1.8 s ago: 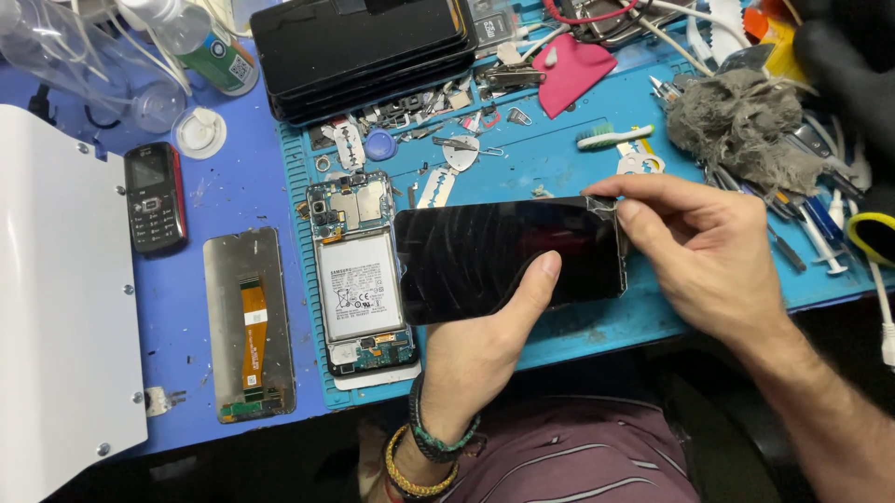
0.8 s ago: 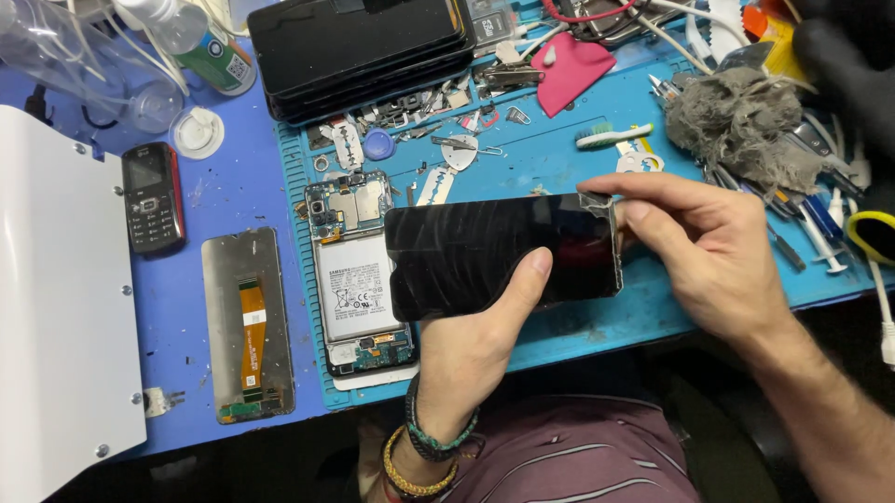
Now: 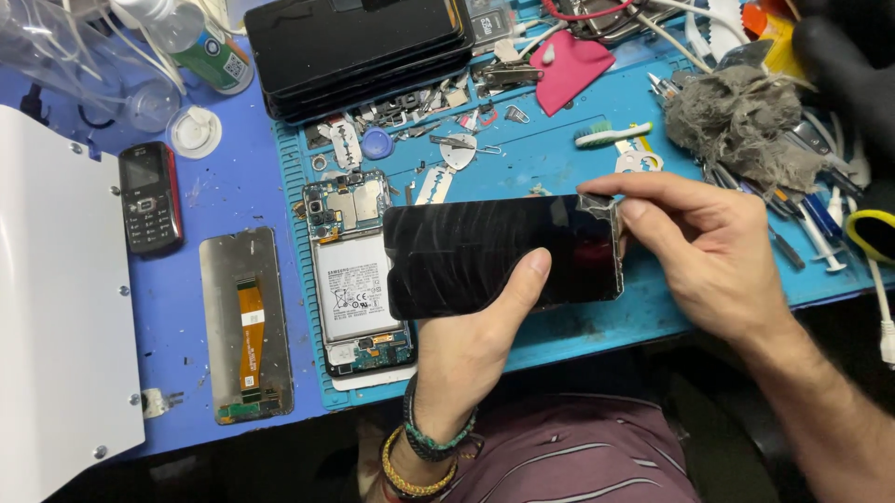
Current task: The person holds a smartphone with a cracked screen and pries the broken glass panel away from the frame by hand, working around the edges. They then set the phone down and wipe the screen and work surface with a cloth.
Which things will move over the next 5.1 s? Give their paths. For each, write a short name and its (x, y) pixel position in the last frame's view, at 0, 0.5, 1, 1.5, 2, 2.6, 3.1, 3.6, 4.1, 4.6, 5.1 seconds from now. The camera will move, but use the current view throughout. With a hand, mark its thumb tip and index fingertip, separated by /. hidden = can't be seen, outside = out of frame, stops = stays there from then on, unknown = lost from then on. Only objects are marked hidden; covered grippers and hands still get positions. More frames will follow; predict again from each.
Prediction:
left hand: (539, 264)/(525, 232) (544, 269)/(532, 243) (543, 268)/(536, 249) (543, 271)/(529, 236) (543, 269)/(536, 244) (547, 270)/(537, 243) (546, 264)/(538, 247) (546, 267)/(540, 248) (548, 269)/(540, 248) (549, 272)/(542, 247) (553, 272)/(547, 244)
right hand: (628, 214)/(596, 191) (626, 216)/(598, 194) (629, 212)/(597, 193) (637, 209)/(596, 194) (635, 215)/(596, 194) (627, 228)/(602, 196) (650, 206)/(600, 190) (651, 200)/(600, 192) (644, 202)/(602, 193) (619, 210)/(604, 199) (635, 211)/(609, 200)

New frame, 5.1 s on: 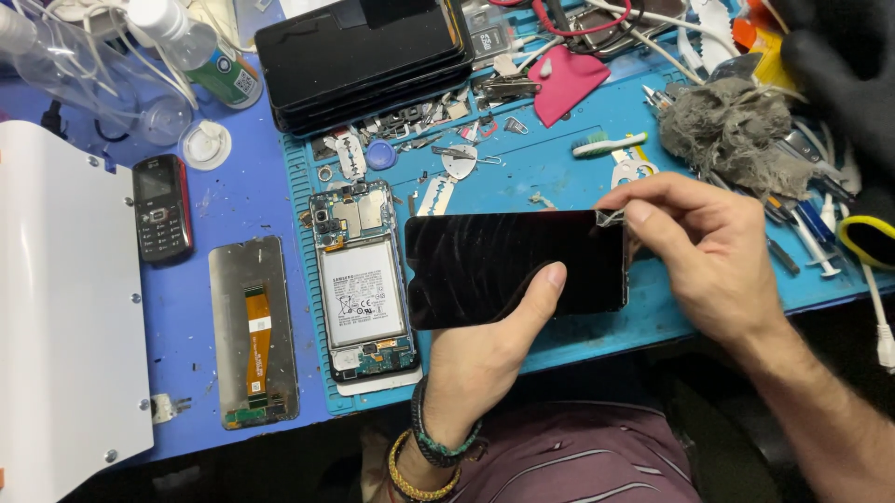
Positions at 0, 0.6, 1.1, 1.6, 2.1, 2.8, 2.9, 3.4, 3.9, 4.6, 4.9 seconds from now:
left hand: (552, 277)/(546, 250) (554, 277)/(547, 243) (554, 277)/(545, 236) (558, 278)/(553, 246) (555, 278)/(552, 245) (561, 277)/(557, 244) (562, 277)/(558, 239) (568, 280)/(562, 234) (566, 280)/(562, 257) (560, 278)/(558, 267) (562, 277)/(559, 254)
right hand: (632, 217)/(607, 207) (608, 241)/(599, 211) (610, 241)/(599, 209) (608, 241)/(601, 213) (608, 237)/(600, 214) (613, 218)/(603, 219) (622, 210)/(604, 218) (627, 208)/(610, 225) (646, 199)/(609, 226) (667, 191)/(607, 202) (611, 223)/(606, 217)

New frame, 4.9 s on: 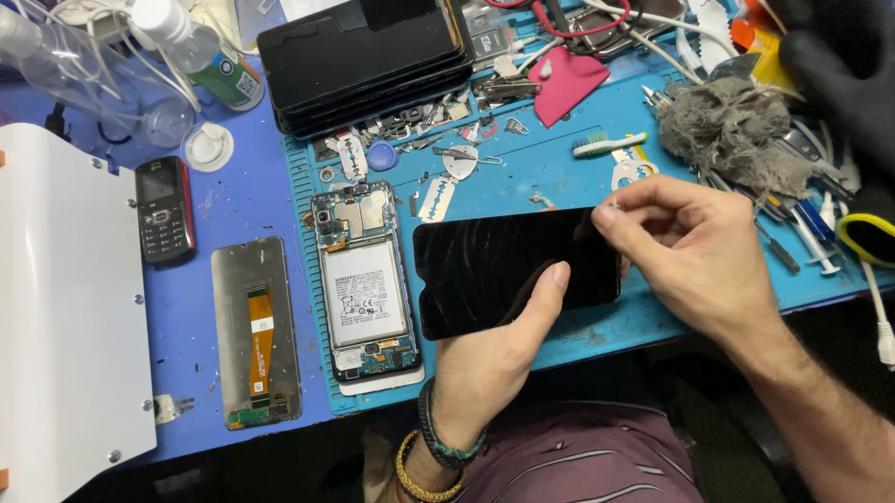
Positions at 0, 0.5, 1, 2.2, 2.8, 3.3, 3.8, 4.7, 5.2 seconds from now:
left hand: (558, 276)/(555, 253) (554, 273)/(557, 279) (556, 274)/(548, 245) (549, 276)/(540, 245) (554, 274)/(548, 250) (554, 275)/(538, 246) (559, 277)/(546, 236) (559, 278)/(543, 239) (558, 277)/(554, 267)
right hand: (608, 222)/(603, 217) (608, 224)/(594, 174) (661, 198)/(607, 204) (660, 205)/(606, 209) (645, 217)/(608, 208) (669, 194)/(607, 211) (667, 193)/(616, 226) (630, 207)/(613, 232) (622, 216)/(606, 226)

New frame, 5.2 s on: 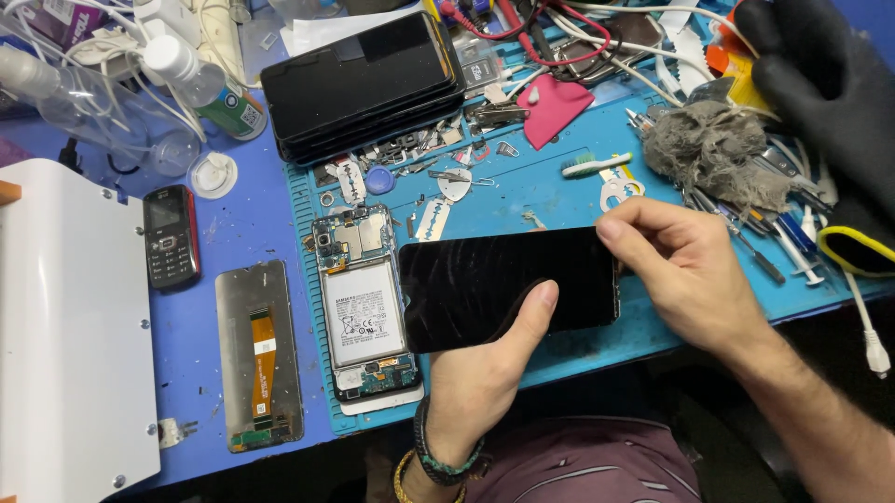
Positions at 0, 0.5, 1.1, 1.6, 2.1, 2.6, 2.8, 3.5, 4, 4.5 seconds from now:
black cracked smartphone screen: (509, 288) (488, 269) (498, 283) (506, 286) (509, 287) (389, 272) (382, 277) (380, 268) stops
small pale scrap of glass and adhesive: (533, 219) (533, 219) (533, 219) (533, 219) (533, 219) (533, 219) (533, 219) (530, 254) (527, 279) hidden
left hand: (545, 292)/(542, 284) (511, 278)/(501, 254) (535, 289)/(520, 256) (544, 292)/(538, 274) (551, 294)/(548, 284) (424, 268)/(399, 245) (413, 271)/(383, 247) (410, 261)/(393, 249) (415, 256)/(396, 244) (420, 257)/(412, 257)
right hand: (607, 233)/(593, 243) (618, 227)/(597, 219) (612, 232)/(602, 217) (619, 215)/(608, 229) (614, 224)/(608, 233) (623, 213)/(653, 176) (548, 246)/(546, 216) (532, 232)/(520, 206) (528, 289)/(536, 276) (536, 274)/(538, 253)

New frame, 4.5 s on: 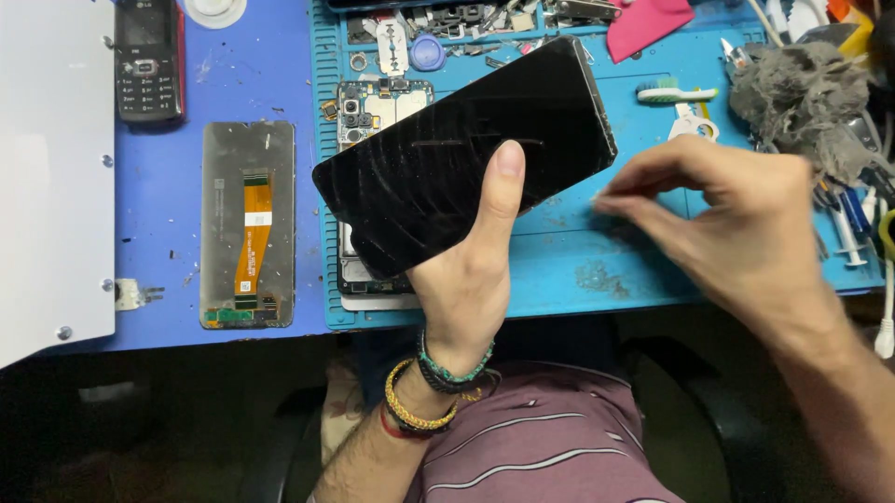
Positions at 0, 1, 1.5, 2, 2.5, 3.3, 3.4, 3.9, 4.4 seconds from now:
left hand: (514, 156)/(499, 155) (516, 153)/(495, 143) (517, 157)/(494, 140) (515, 155)/(490, 144) (512, 160)/(492, 142) (519, 161)/(497, 143) (515, 162)/(497, 148) (517, 162)/(494, 137) (512, 165)/(495, 150)
right hand: (606, 210)/(620, 186) (625, 181)/(636, 160) (660, 155)/(674, 131) (752, 160)/(807, 115) (708, 200)/(717, 173) (746, 117)/(788, 89) (714, 150)/(738, 119) (671, 176)/(684, 135) (672, 189)/(689, 150)

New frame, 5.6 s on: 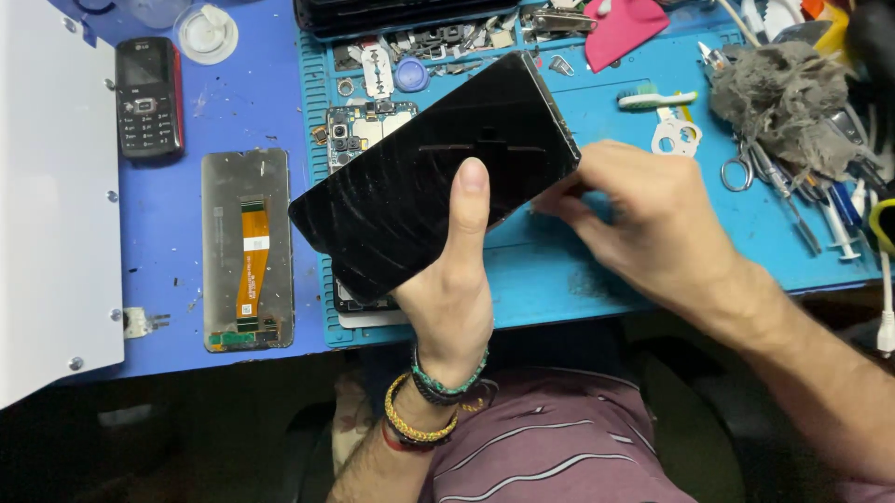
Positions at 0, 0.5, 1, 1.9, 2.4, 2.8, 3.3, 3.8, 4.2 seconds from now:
black cracked smartphone screen: (435, 179) (434, 181) (452, 191) hidden hidden hidden (529, 205) (509, 200) (528, 153)
left hand: (475, 174)/(457, 157) (472, 180)/(450, 161) (483, 180)/(474, 169) unknown
right hand: (569, 204)/(564, 191) (550, 242)/(536, 209) (627, 274)/(627, 254) (854, 364)/(836, 371) outside outside (737, 384)/(706, 369) (624, 160)/(599, 163) (653, 171)/(637, 158)

